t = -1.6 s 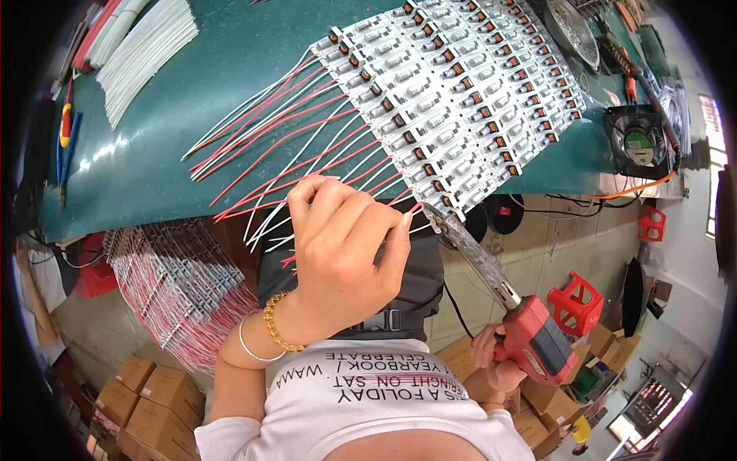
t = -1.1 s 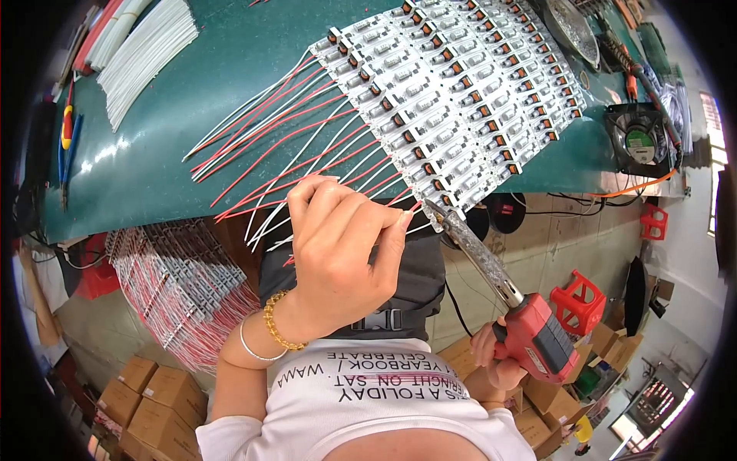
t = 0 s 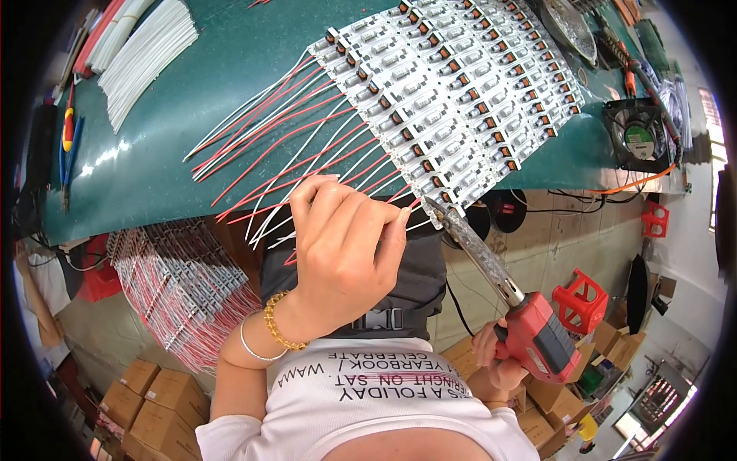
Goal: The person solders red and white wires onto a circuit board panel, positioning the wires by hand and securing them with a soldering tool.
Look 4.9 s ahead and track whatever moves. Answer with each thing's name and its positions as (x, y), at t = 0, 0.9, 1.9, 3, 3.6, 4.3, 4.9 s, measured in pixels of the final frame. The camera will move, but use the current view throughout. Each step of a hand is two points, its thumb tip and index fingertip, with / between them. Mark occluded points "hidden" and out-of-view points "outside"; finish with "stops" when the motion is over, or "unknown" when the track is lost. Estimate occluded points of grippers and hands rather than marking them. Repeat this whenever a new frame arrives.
red soldering gun: (526, 316) (529, 326) (562, 270) (565, 290) (524, 333) (532, 334) (591, 213)
single red wire: (413, 215) (418, 222) (373, 244) (373, 244) hidden hidden hidden
few red wires: hidden hidden outside (372, 86) (396, 246) (402, 245) (284, 33)
right hand: (510, 378)/(500, 306) (516, 364)/(505, 345) (551, 328)/(532, 269) (545, 347)/(532, 289) (505, 384)/(492, 350) (506, 373)/(495, 341) (565, 301)/(542, 266)

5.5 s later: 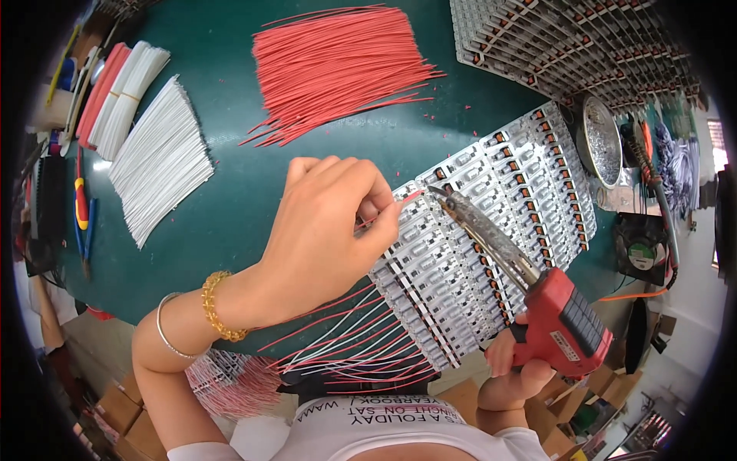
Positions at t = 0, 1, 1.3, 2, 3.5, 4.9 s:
red soldering gun: (548, 295) (556, 307) (543, 310) (544, 311) (567, 320) (595, 296)
few red wires: (398, 204) (410, 219) (409, 220) (412, 219) (368, 245) (368, 245)
small bunch of red wires: hidden hidden hidden hidden (307, 7) (441, 338)
left hand: (389, 209)/(375, 210) (392, 217)/(385, 216) (393, 225)/(388, 227) (396, 225)/(389, 226) (343, 101)/(343, 102) (422, 346)/(423, 337)
right hand: (545, 372)/(521, 310) (531, 385)/(522, 312) (528, 383)/(512, 322) (522, 384)/(512, 316) (548, 373)/(536, 322) (518, 341)/(556, 299)

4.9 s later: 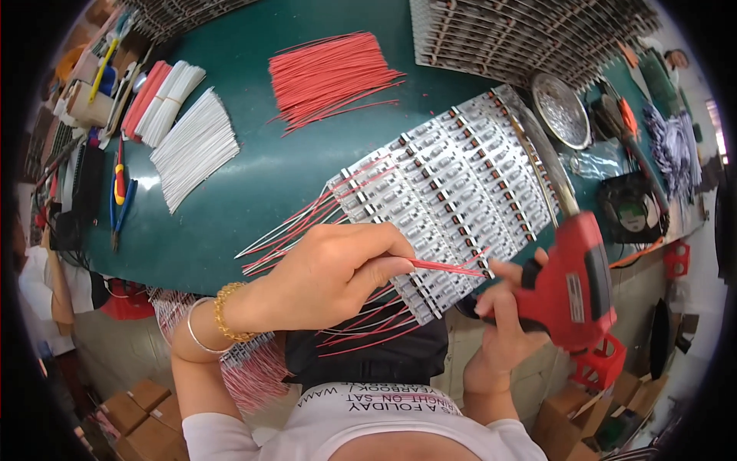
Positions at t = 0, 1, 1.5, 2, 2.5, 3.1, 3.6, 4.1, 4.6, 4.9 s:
red soldering gun: (576, 242) (591, 234) (576, 226) (567, 229) (557, 231) (544, 264) (519, 259) (531, 250) (526, 252) (514, 251)
small bunch of red wires: (415, 264) (420, 286) (407, 269) (407, 277) (435, 281) (421, 267) (424, 275) (425, 292) (420, 305) (419, 308)
left hand: (397, 270)/(398, 262) (401, 288)/(403, 284) (391, 278)/(393, 270) (396, 284)/(394, 276) (420, 292)/(418, 284) (414, 277)/(412, 272) (423, 281)/(422, 277) (422, 296)/(418, 294) (415, 313)/(413, 308) (405, 285)/(403, 286)
right hand: (503, 293)/(538, 252) (502, 281)/(549, 243) (485, 282)/(532, 242) (474, 281)/(530, 243) (469, 282)/(509, 253) (439, 309)/(466, 266) (437, 312)/(457, 276) (446, 301)/(462, 284) (441, 308)/(446, 300) (440, 313)/(443, 305)

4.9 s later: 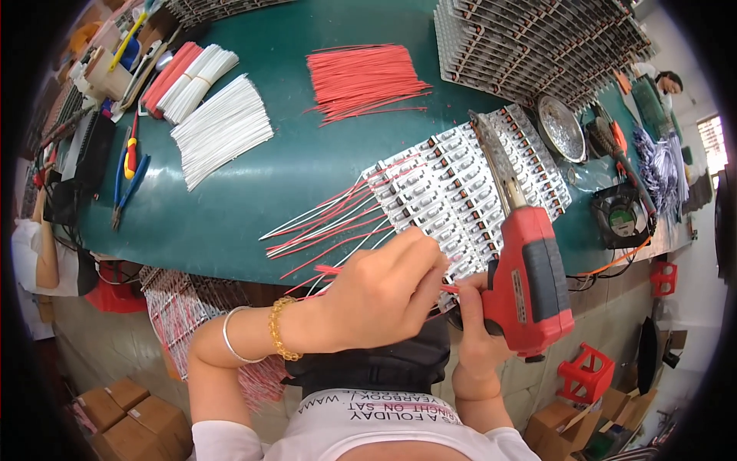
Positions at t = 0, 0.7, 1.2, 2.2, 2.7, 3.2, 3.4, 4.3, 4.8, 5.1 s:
red soldering gun: (526, 233) (542, 272) (529, 271) (548, 276) (531, 288) (531, 293) (530, 288) (526, 301) (529, 301) (541, 303)
small bunch of red wires: (444, 288) (344, 183) (343, 184) (343, 186) (347, 197) (347, 197) (347, 195) (354, 202) (356, 202) (435, 223)
left hand: (432, 266)/(432, 265) (423, 184)/(420, 179) (418, 186)/(418, 179) (425, 190)/(423, 182) (421, 195)/(423, 192) (421, 193)/(423, 190) (423, 194)/(422, 191) (428, 203)/(429, 199) (429, 202)/(431, 198) (428, 208)/(427, 206)
right hand: (462, 294)/(465, 285) (529, 330)/(522, 287) (516, 328)/(507, 294) (537, 330)/(518, 287) (519, 343)/(506, 304) (506, 343)/(506, 301) (515, 343)/(506, 298) (507, 351)/(504, 315) (508, 356)/(508, 308) (521, 359)/(515, 312)

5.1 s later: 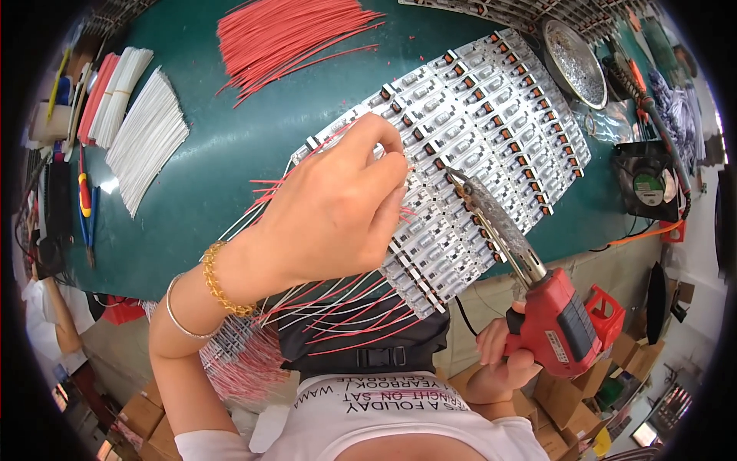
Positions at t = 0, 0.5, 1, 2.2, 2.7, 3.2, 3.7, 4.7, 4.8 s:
red soldering gun: (548, 294) (555, 291) (560, 296) (542, 302) (532, 308) (528, 314) (529, 319) (517, 325) (517, 324)
small bunch of red wires: (401, 212) (399, 211) (419, 196) (414, 185) (424, 199) (423, 201) (420, 199) (425, 210) (424, 210)
left hand: (390, 190)/(386, 190) (384, 201)/(378, 196) (413, 196)/(389, 193) (408, 194)/(396, 191) (413, 203)/(410, 207) (412, 205)/(409, 209) (412, 204)/(408, 208) (416, 213)/(416, 216) (417, 213)/(416, 216)
right hand: (517, 365)/(517, 298) (538, 360)/(519, 291) (541, 366)/(521, 294) (522, 371)/(513, 297) (506, 373)/(506, 314) (482, 351)/(485, 325) (481, 356)/(478, 339) (482, 362)/(479, 359) (482, 363)/(479, 362)

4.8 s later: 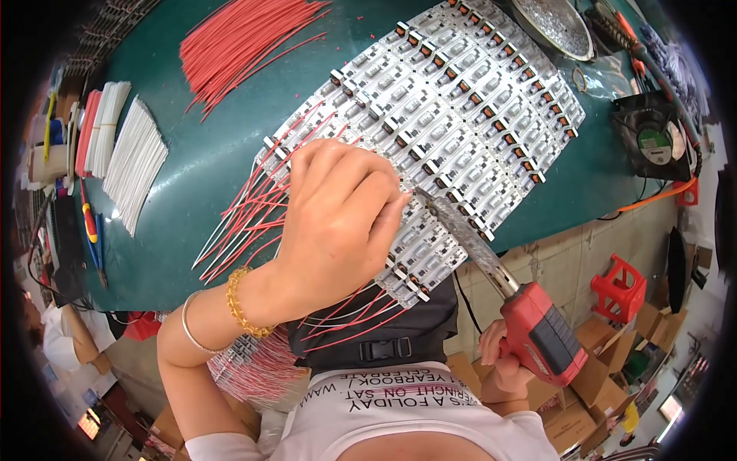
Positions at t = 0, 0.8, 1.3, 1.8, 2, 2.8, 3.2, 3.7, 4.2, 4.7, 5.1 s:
red soldering gun: (524, 307) (529, 306) (532, 304) (539, 300) (554, 301) (559, 288) (568, 300) (548, 313) (552, 315) (553, 316) (543, 311)
small bunch of red wires: (404, 194) (408, 193) (408, 194) (409, 191) (391, 187) (317, 172) stops
small bunch of red wires: hidden hidden hidden hidden hidden (260, 31) (407, 219) (419, 213) stops
left hand: (392, 198)/(388, 201) (398, 197)/(391, 200) (401, 198)/(393, 200) (398, 194)/(392, 197) (385, 180)/(379, 181) (259, 31)/(253, 35) (390, 223)/(380, 231) (406, 226)/(396, 236) (403, 222)/(402, 233) (408, 226)/(398, 236) (411, 226)/(398, 236)
right hand: (488, 350)/(486, 349) (491, 356)/(482, 337) (509, 372)/(512, 299) (515, 365)/(510, 297) (528, 368)/(518, 294) (531, 341)/(527, 287) (543, 367)/(530, 295) (531, 384)/(510, 318) (520, 374)/(521, 320) (521, 377)/(521, 316) (518, 378)/(511, 307)

